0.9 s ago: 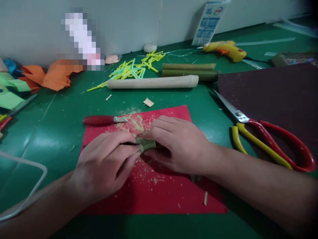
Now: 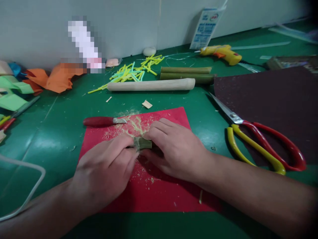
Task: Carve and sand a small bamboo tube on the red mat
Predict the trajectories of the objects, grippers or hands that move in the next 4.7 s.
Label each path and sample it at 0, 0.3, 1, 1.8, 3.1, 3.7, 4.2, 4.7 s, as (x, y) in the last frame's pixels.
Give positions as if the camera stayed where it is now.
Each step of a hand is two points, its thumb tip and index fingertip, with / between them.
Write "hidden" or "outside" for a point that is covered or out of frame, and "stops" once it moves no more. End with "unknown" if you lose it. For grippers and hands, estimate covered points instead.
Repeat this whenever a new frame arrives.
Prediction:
small green bamboo tube: (145, 143) (146, 143) (146, 147) (144, 152) (142, 155) (144, 156) (148, 156) (145, 158)
thin black carving knife: (130, 147) (133, 139) hidden hidden (115, 156) (117, 158) (122, 157) (114, 164)
left hand: (135, 151)/(137, 148) (136, 148)/(137, 146) (131, 152)/(137, 152) (131, 158)/(135, 156) (130, 152)/(133, 155) (130, 155)/(133, 157) (131, 158)/(135, 159) (130, 158)/(135, 160)
right hand: (145, 149)/(148, 143) (146, 149)/(149, 143) (144, 153)/(148, 147) (144, 154)/(146, 147) (145, 157)/(150, 149) (146, 157)/(150, 150) (149, 160)/(147, 152) (149, 161)/(148, 152)

